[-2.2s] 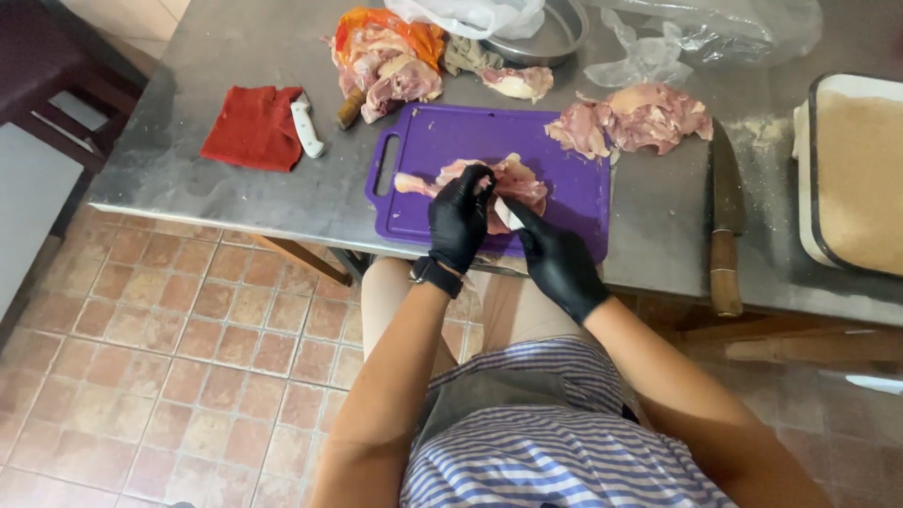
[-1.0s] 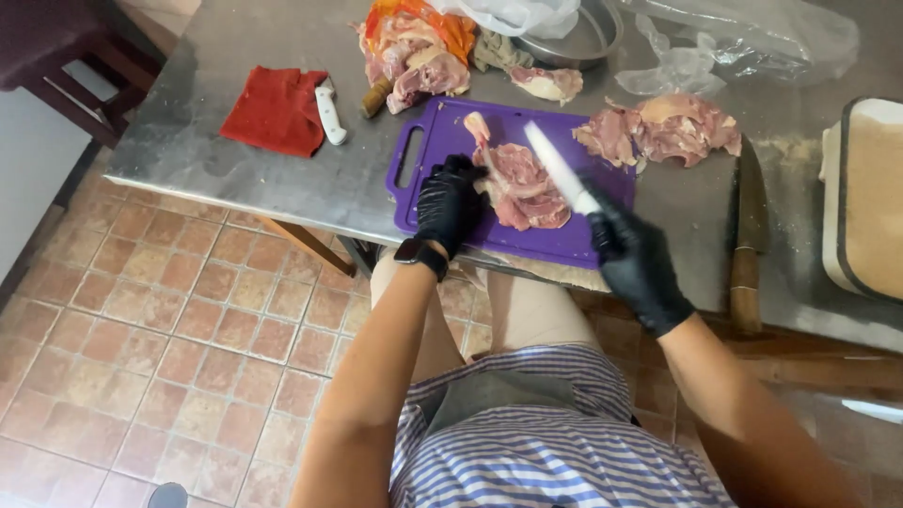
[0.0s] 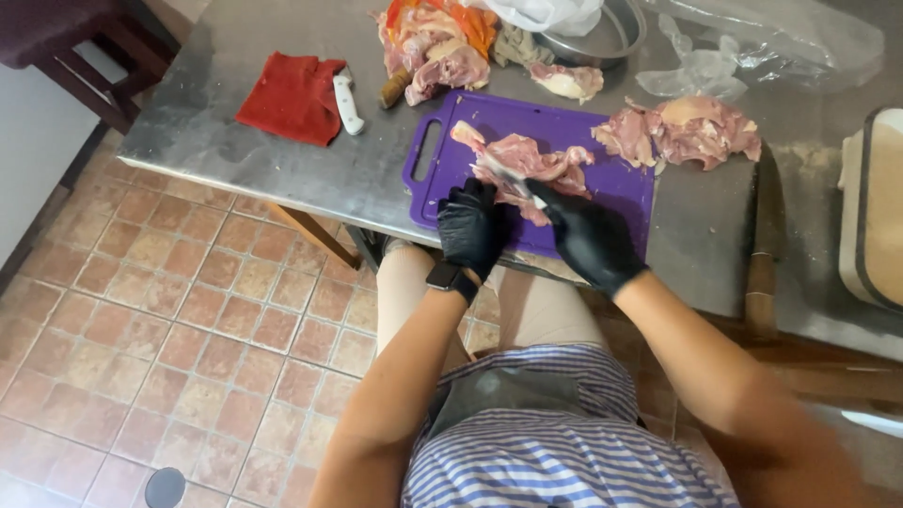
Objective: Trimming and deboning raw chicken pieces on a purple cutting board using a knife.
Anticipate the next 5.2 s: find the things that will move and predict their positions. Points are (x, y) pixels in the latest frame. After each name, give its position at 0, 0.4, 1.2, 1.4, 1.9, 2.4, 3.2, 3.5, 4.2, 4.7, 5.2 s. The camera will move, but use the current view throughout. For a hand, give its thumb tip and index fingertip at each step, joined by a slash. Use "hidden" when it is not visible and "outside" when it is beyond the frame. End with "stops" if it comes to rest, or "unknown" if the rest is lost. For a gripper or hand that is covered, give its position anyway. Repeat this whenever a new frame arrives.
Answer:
white-handled boning knife: (531, 196) (595, 205) (532, 172) (533, 177) (535, 166) (533, 152) (581, 146) (641, 197) (672, 209) (619, 234) (608, 220)
raw chicken leg meat: (533, 175) (542, 171) (530, 156) (532, 161) (526, 172) (520, 178) (488, 185) (462, 168) stops
chicken leg bone: (522, 169) (525, 163) (519, 153) (523, 155) (531, 148) (530, 137) (550, 123) (552, 134) (580, 191) (575, 205) (572, 204)
left hand: (509, 201)/(492, 190) (539, 194)/(498, 166) (519, 168)/(500, 175) (523, 175)/(503, 178) (517, 175)/(507, 184) (515, 195)/(505, 193) (452, 178)/(439, 160) (491, 134)/(470, 103) (562, 202)/(563, 195) (555, 224)/(556, 217) (545, 233)/(543, 222)
right hand: (553, 217)/(530, 185) (610, 233)/(610, 203) (536, 196)/(518, 177) (565, 209)/(537, 181) (562, 189)/(533, 171) (560, 172)/(526, 151) (609, 169)/(574, 146) (652, 229)/(645, 189) (681, 235)/(682, 216) (632, 268)/(623, 242) (639, 256)/(612, 219)

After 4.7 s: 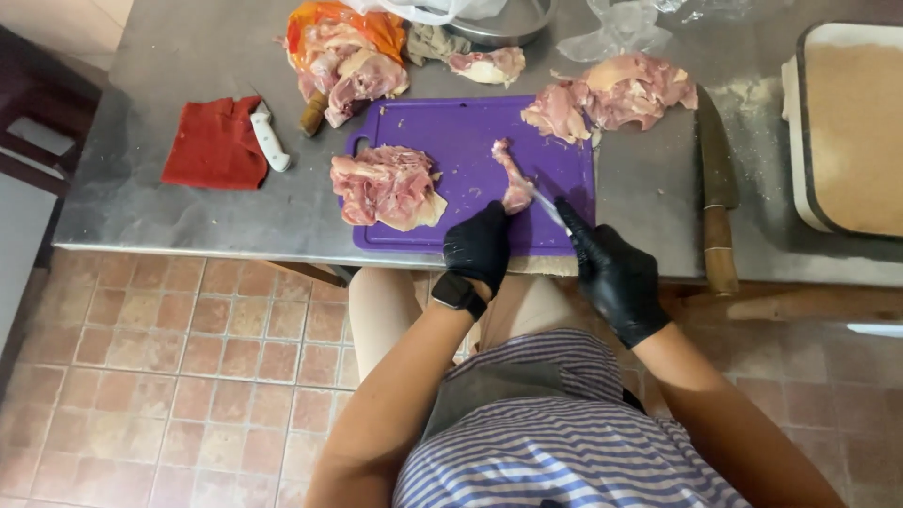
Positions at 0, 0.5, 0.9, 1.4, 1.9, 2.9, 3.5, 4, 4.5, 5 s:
white-handled boning knife: (560, 220) (545, 209) (547, 219) (538, 225) (533, 189) (521, 212) (579, 138) (540, 216) (532, 237) (547, 234)
chicken leg bone: (516, 196) (515, 194) (517, 191) (515, 191) (506, 176) (495, 143) (502, 167) (511, 176) (507, 161) (456, 137)
left hand: (501, 219)/(502, 210) (495, 229)/(493, 216) (505, 229)/(496, 221) (507, 224)/(502, 225) (497, 216)/(501, 216) (487, 173)/(489, 180) (488, 205)/(480, 200) (495, 214)/(486, 214) (492, 225)/(491, 196) (452, 173)/(456, 171)
right hand: (581, 251)/(566, 228) (583, 239)/(547, 208) (585, 239)/(539, 213) (574, 251)/(542, 223) (576, 234)/(539, 195) (536, 218)/(518, 202) (596, 172)/(582, 129) (553, 235)/(539, 212) (546, 245)/(538, 225) (562, 251)/(546, 228)

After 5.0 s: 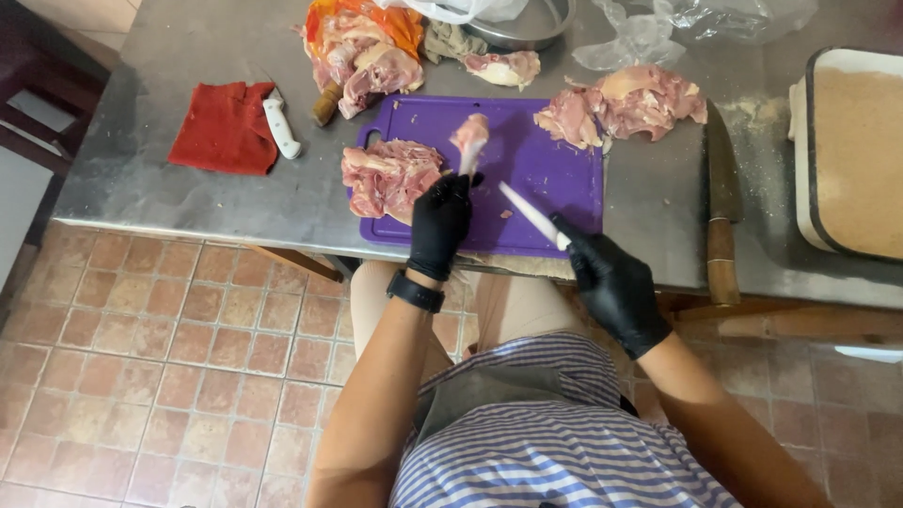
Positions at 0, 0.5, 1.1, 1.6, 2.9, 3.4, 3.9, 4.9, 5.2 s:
white-handled boning knife: (557, 236) (591, 180) (602, 173) (555, 207) (508, 243) (522, 245) (521, 243) (546, 251) (536, 267)
chicken leg bone: (471, 134) (478, 152) (509, 169) (477, 170) (470, 236) (475, 233) (483, 236) (485, 237) (492, 241)
left hand: (465, 170)/(468, 168) (469, 200)/(469, 192) (489, 210)/(486, 202) (462, 219)/(473, 228) (467, 255)/(452, 244) (471, 260)/(458, 240) (472, 260)/(463, 242) (476, 262)/(469, 249) (478, 266)/(477, 256)
right hand: (571, 253)/(558, 229) (606, 211)/(591, 177) (617, 186)/(615, 158) (556, 217)/(548, 188) (533, 268)/(518, 250) (548, 277)/(530, 251) (549, 263)/(518, 234) (562, 263)/(534, 226) (567, 298)/(540, 251)

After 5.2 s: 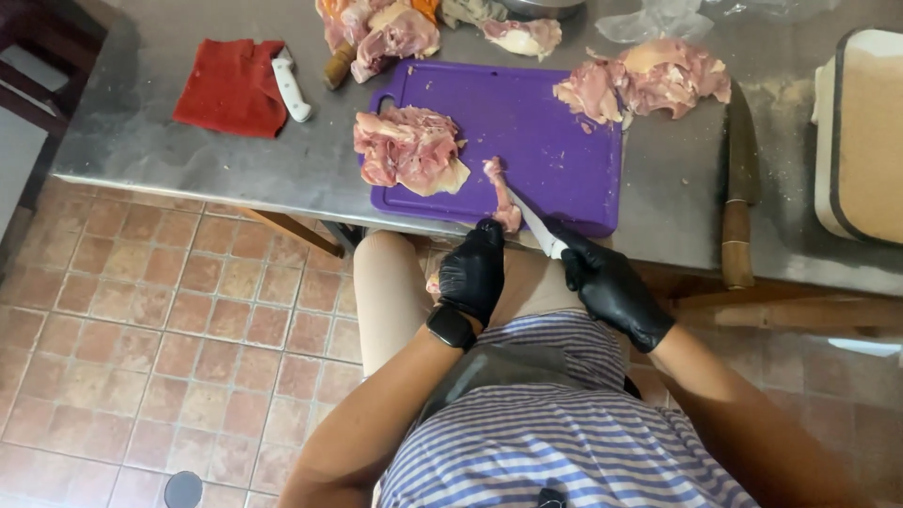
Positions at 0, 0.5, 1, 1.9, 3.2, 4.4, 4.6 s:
white-handled boning knife: (550, 243) (558, 204) (615, 102) (527, 217) (523, 184) (531, 170) (529, 171)
chicken leg bone: (506, 214) (475, 201) (484, 200) (482, 200) (488, 203) (493, 200) (496, 194)
left hand: (491, 239)/(490, 230) (469, 231)/(454, 209) (488, 220)/(470, 205) (471, 208)/(493, 223) (485, 218)/(498, 223) (477, 219)/(483, 230) (496, 221)/(508, 230)
right hand: (580, 275)/(555, 227) (590, 241)/(562, 186) (625, 116)/(617, 81) (562, 247)/(534, 223) (555, 207)/(523, 186) (560, 173)/(533, 166) (567, 193)/(534, 174)

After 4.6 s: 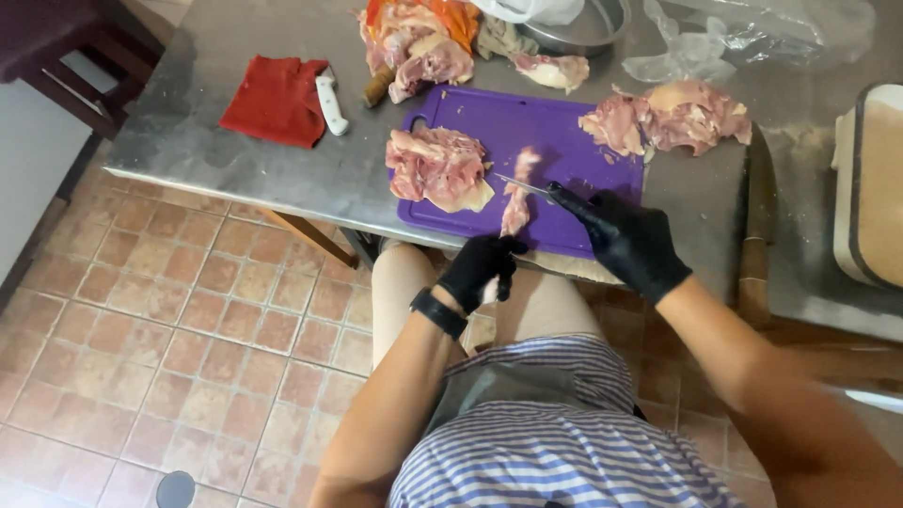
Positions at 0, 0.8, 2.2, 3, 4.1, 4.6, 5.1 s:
white-handled boning knife: (550, 193) (576, 203) (566, 236) (564, 219) (573, 243) (632, 132) (652, 172)
chicken leg bone: (515, 214) (517, 210) (511, 205) (505, 218) (458, 200) (456, 202) (479, 202)
left hand: (514, 241)/(525, 250) (514, 235)/(497, 237) (503, 236)/(504, 237) (499, 236)/(508, 250) (458, 227)/(468, 236) (452, 233)/(466, 241) (472, 230)/(488, 245)
right hand: (587, 216)/(555, 196) (602, 243)/(586, 206) (585, 270)/(571, 240) (589, 248)/(571, 215) (611, 268)/(580, 240) (643, 138)/(636, 122) (668, 194)/(662, 161)

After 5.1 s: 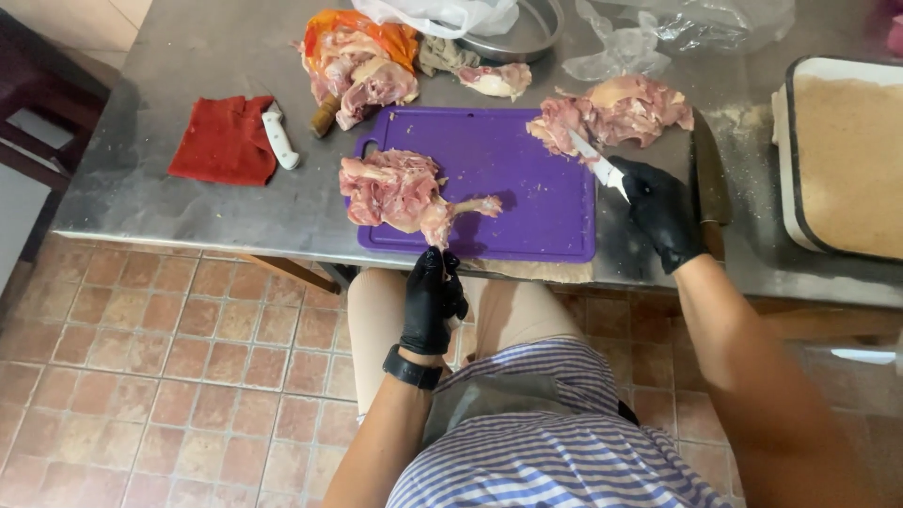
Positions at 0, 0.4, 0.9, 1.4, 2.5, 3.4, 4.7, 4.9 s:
white-handled boning knife: (604, 169) (569, 134) (576, 224) (622, 184) (620, 174) (611, 170) (639, 188) (654, 189)
raw chicken leg meat: (389, 189) (389, 189) (389, 189) (389, 189) (389, 189) (389, 189) (408, 190) (411, 188)
chicken leg bone: (437, 220) (449, 226) (471, 223) (481, 198) hidden hidden hidden hidden
left hand: (434, 248)/(452, 261) (445, 249)/(463, 261) (462, 242)/(483, 253) (473, 224)/(495, 235) (352, 36)/(357, 47) (337, 25)/(342, 14) (385, 176)/(389, 145) (394, 182)/(400, 146)
right hand: (622, 189)/(611, 158) (591, 164)/(572, 129) (588, 243)/(583, 206) (632, 208)/(635, 184) (629, 168)/(618, 177) (625, 166)/(607, 173) (650, 214)/(654, 187) (653, 226)/(666, 190)

